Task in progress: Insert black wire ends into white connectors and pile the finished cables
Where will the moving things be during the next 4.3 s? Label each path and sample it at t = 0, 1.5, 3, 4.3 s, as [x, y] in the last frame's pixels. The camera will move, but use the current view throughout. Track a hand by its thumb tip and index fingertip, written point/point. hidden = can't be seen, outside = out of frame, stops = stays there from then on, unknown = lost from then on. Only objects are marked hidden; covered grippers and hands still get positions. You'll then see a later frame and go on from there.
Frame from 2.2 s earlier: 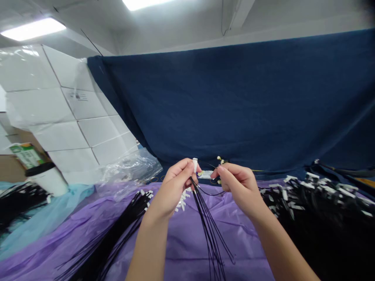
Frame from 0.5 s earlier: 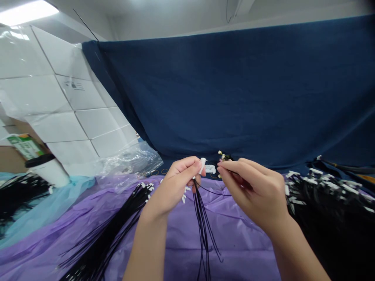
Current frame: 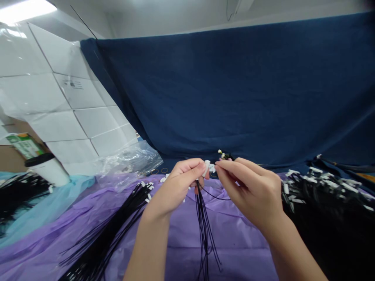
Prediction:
bundle of black wires: [202, 209] [211, 205] [207, 198] [206, 199]
white connector: [206, 166] [205, 160] [198, 156] [200, 155]
left hand: [208, 162]/[205, 181] [208, 159]/[205, 173] [201, 154]/[202, 168] [203, 154]/[204, 168]
right hand: [222, 170]/[217, 173] [210, 179]/[210, 188] [226, 158]/[230, 166] [227, 158]/[229, 167]

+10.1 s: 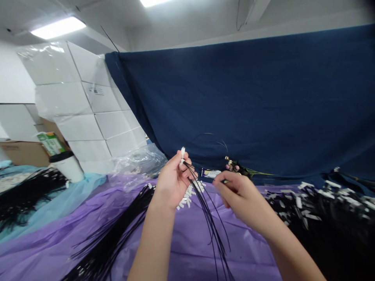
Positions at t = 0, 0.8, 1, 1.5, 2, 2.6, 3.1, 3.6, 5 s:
bundle of black wires: [203, 199] [210, 196] [200, 195] [212, 198] [211, 200] [210, 205] [214, 201] [215, 201] [213, 204]
white connector: [183, 152] [172, 151] [184, 149] [207, 158] [208, 160] [212, 168] [202, 158] [200, 158] [208, 162]
left hand: [183, 152]/[187, 157] [174, 151]/[179, 155] [186, 149]/[190, 158] [211, 156]/[211, 168] [210, 158]/[211, 172] [215, 163]/[212, 181] [205, 155]/[206, 166] [202, 155]/[204, 164] [210, 159]/[211, 171]
right hand: [214, 184]/[214, 192] [261, 156]/[259, 152] [243, 162]/[241, 166] [230, 164]/[228, 170] [233, 167]/[230, 170] [231, 170]/[228, 172] [236, 176]/[232, 176] [216, 187]/[213, 184] [278, 144]/[268, 152]

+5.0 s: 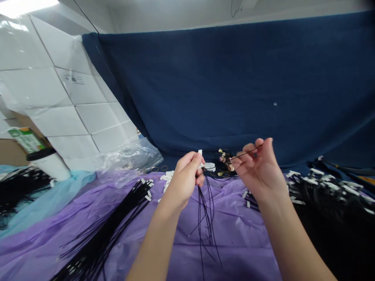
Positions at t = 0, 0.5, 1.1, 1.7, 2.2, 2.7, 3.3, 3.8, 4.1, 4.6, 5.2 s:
bundle of black wires: [205, 197] [204, 195] [205, 195] [204, 195] [204, 196] [203, 194] [202, 196] [202, 196] [201, 197] [203, 188] [200, 188]
white connector: [200, 155] [197, 152] [197, 152] [195, 150] [196, 150] [200, 154] [206, 158] [206, 159] [205, 158] [177, 144] [183, 146]
left hand: [202, 152]/[202, 164] [199, 150]/[201, 162] [198, 149]/[201, 160] [197, 147]/[201, 157] [198, 148]/[202, 156] [204, 151]/[205, 162] [207, 154]/[209, 170] [207, 156]/[207, 172] [207, 154]/[207, 169] [179, 143]/[183, 150] [185, 144]/[188, 151]
right hand: [270, 135]/[260, 142] [233, 157]/[241, 167] [238, 156]/[245, 168] [233, 157]/[240, 171] [231, 158]/[240, 172] [229, 159]/[226, 157] [223, 162]/[221, 165] [223, 163]/[222, 166] [223, 164]/[221, 163] [212, 181]/[207, 186] [206, 184]/[209, 195]

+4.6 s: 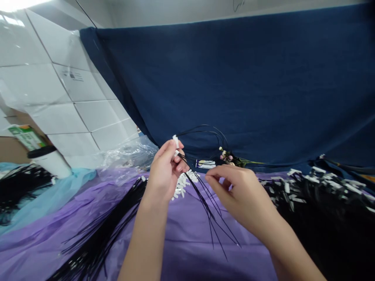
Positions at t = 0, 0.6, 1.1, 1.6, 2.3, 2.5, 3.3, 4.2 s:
bundle of black wires: [202, 186] [199, 186] [198, 186] [194, 187] [199, 187] stops
white connector: [176, 141] [182, 143] [181, 143] [180, 143] [200, 153] [202, 155] [204, 158] [207, 158]
left hand: [177, 140]/[181, 147] [184, 141]/[186, 149] [184, 141]/[186, 149] [182, 141]/[185, 150] [202, 149]/[203, 163] [204, 151]/[204, 166] [206, 154]/[204, 172] [210, 155]/[207, 171]
right hand: [211, 179]/[206, 184] [205, 182]/[208, 192] [194, 187]/[202, 173] [266, 138]/[252, 144] [217, 165]/[214, 176] [215, 165]/[214, 174] [216, 165]/[214, 172] [215, 163]/[213, 175]

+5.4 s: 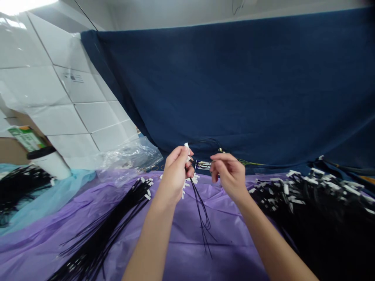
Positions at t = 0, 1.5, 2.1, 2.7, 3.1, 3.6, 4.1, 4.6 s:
bundle of black wires: [198, 187] [207, 184] [210, 187] [206, 182] [208, 164] [204, 173] [202, 176] [204, 176]
white connector: [187, 147] [203, 153] [214, 159] [204, 154] [181, 147] [166, 143] [169, 145] [174, 146]
left hand: [190, 145]/[191, 154] [206, 151]/[209, 162] [216, 159]/[212, 177] [205, 150]/[204, 163] [183, 143]/[185, 149] [169, 139]/[169, 148] [173, 141]/[171, 151] [176, 142]/[176, 153]
right hand: [215, 160]/[211, 159] [229, 161]/[230, 167] [229, 161]/[227, 164] [238, 158]/[236, 156] [201, 179]/[196, 171] [193, 186]/[196, 199] [189, 190]/[180, 192] unknown

